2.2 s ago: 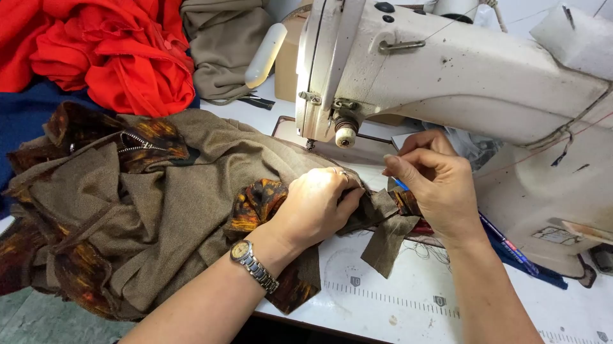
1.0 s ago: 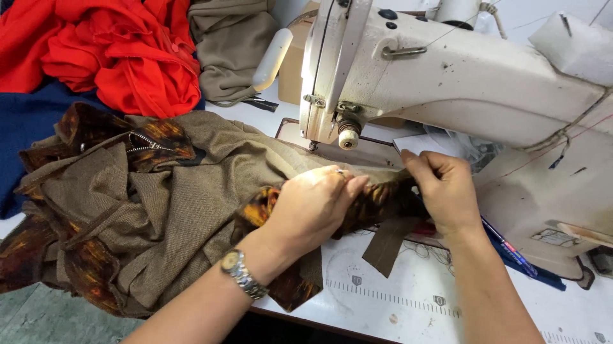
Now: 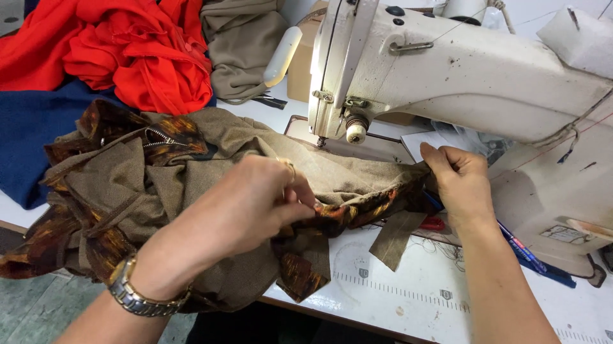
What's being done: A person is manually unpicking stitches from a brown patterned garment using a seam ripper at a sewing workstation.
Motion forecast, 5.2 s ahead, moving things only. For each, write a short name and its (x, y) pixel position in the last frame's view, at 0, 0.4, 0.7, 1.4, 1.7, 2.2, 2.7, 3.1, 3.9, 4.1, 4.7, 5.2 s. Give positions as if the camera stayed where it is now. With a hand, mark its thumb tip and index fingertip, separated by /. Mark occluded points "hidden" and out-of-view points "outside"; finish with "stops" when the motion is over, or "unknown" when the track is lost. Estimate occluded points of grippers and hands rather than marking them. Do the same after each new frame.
left hand: (309, 217)/(312, 211) (301, 169)/(302, 180) (307, 171)/(324, 173) (327, 192)/(320, 200) (312, 188)/(301, 199) (249, 193)/(242, 205) (239, 198)/(228, 214) (359, 207)/(347, 200) (289, 198)/(282, 210) (245, 190)/(246, 202) (397, 191)/(382, 193) (322, 196)/(312, 207)
right hand: (423, 146)/(458, 177) (422, 147)/(460, 178) (424, 147)/(459, 178) (430, 146)/(464, 179) (428, 148)/(460, 179) (438, 146)/(471, 177) (443, 147)/(473, 176) (439, 148)/(448, 177) (432, 148)/(465, 176) (433, 147)/(465, 175) (429, 145)/(445, 182) (421, 148)/(439, 181)

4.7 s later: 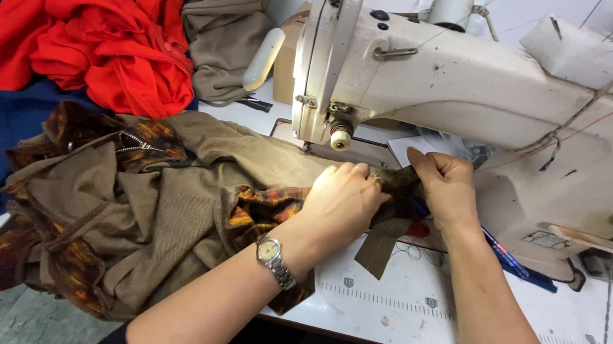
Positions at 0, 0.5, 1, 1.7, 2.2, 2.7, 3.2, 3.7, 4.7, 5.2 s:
blue seam ripper: (420, 207) (416, 203) (420, 205) hidden hidden (406, 194) hidden hidden (379, 209) (393, 191)
left hand: (382, 196)/(368, 198) (306, 203)/(296, 214) (300, 201)/(295, 186) (339, 203)/(327, 213) (400, 205)/(385, 193) (348, 197)/(346, 195) (348, 199)/(346, 194) (351, 198)/(344, 195) (349, 199)/(336, 203) (346, 200)/(338, 199)
right hand: (414, 150)/(430, 187) (407, 153)/(424, 186) (410, 152)/(445, 181) (401, 153)/(416, 189) (407, 139)/(410, 189) (399, 151)/(416, 186) (371, 183)/(377, 196) (383, 170)/(387, 193) (361, 180)/(374, 204) (395, 157)/(388, 178)

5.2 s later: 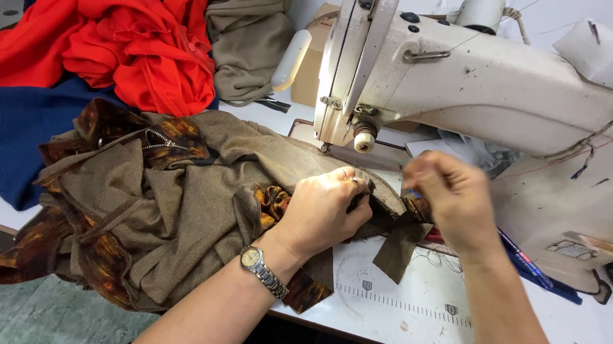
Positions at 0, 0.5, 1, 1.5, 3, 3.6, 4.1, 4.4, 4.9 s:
blue seam ripper: (414, 195) (426, 203) (437, 211) stops
left hand: (365, 202)/(357, 201) (380, 200)/(367, 193) (326, 204)/(330, 193) (306, 215)/(315, 207) (308, 198)/(311, 198) (266, 193)/(265, 204) (314, 200)/(325, 208) (425, 205)/(410, 195) (372, 198)/(362, 203)
right hand: (417, 160)/(410, 181) (387, 178)/(400, 201) (434, 153)/(449, 192) (437, 153)/(470, 188) (440, 155)/(473, 188) (452, 160)/(457, 173) (445, 155)/(477, 188) (440, 155)/(453, 186) (429, 158)/(444, 192)

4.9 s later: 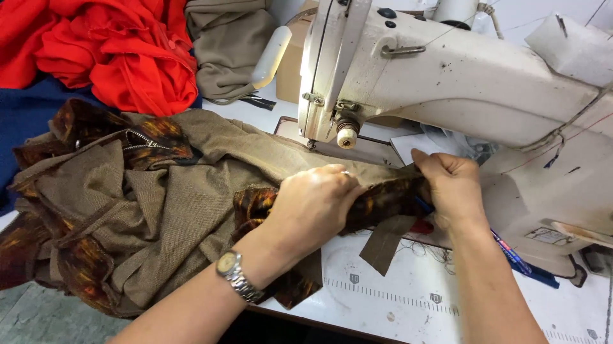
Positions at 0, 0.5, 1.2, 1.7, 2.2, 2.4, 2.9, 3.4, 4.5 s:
blue seam ripper: (423, 204) (423, 204) (427, 207) (425, 205) (421, 200) (419, 199) (415, 194) (403, 182) hidden
left hand: (358, 192)/(349, 197) (334, 186)/(323, 205) (306, 191)/(295, 194) (352, 198)/(339, 207) (285, 209)/(266, 221) (305, 200)/(330, 200) (373, 188)/(363, 198) (334, 200)/(331, 193) (363, 200)/(348, 182)
right hand: (414, 152)/(428, 184) (413, 150)/(430, 184) (410, 153)/(429, 185) (414, 154)/(433, 186) (405, 153)/(442, 182) (397, 153)/(434, 184) (427, 140)/(445, 182) (427, 142)/(424, 171) (388, 175)/(392, 194)

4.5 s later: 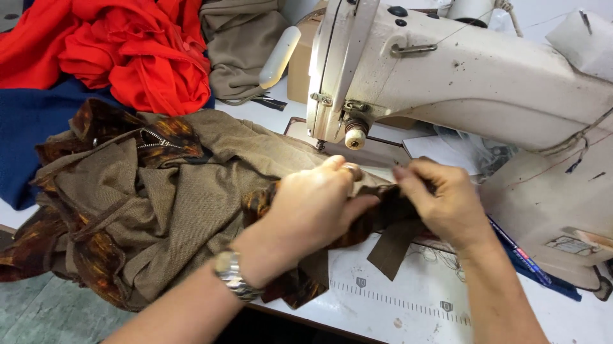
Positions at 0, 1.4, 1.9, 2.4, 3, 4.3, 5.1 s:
left hand: (370, 202)/(354, 184) (288, 207)/(323, 206) (316, 197)/(320, 183) (298, 185)/(294, 172) (326, 243)/(313, 190) (297, 202)/(298, 215) (298, 202)/(295, 220)
right hand: (397, 177)/(400, 197) (424, 153)/(457, 184) stops

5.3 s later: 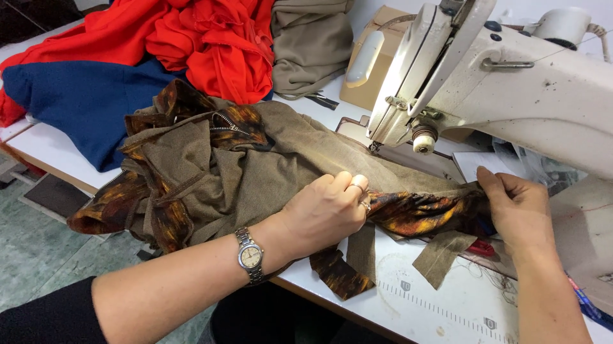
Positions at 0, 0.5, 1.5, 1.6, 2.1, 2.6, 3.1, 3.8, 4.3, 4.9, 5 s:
left hand: (352, 198)/(346, 214) (349, 200)/(345, 217) (351, 202)/(347, 217) (358, 198)/(350, 212) (346, 188)/(341, 198) (341, 186)/(343, 189) (360, 193)/(355, 195) (318, 181)/(310, 188) (419, 206)/(396, 209) (361, 185)/(347, 201) (347, 182)/(331, 206)
right hand: (481, 171)/(510, 204) (479, 171)/(512, 204) (479, 170)/(509, 205) (479, 171)/(507, 205) (482, 169)/(514, 203) (485, 167)/(517, 203) (482, 168)/(519, 204) (508, 164)/(541, 203) (499, 166)/(537, 205) (491, 166)/(501, 206) (489, 166)/(500, 206)

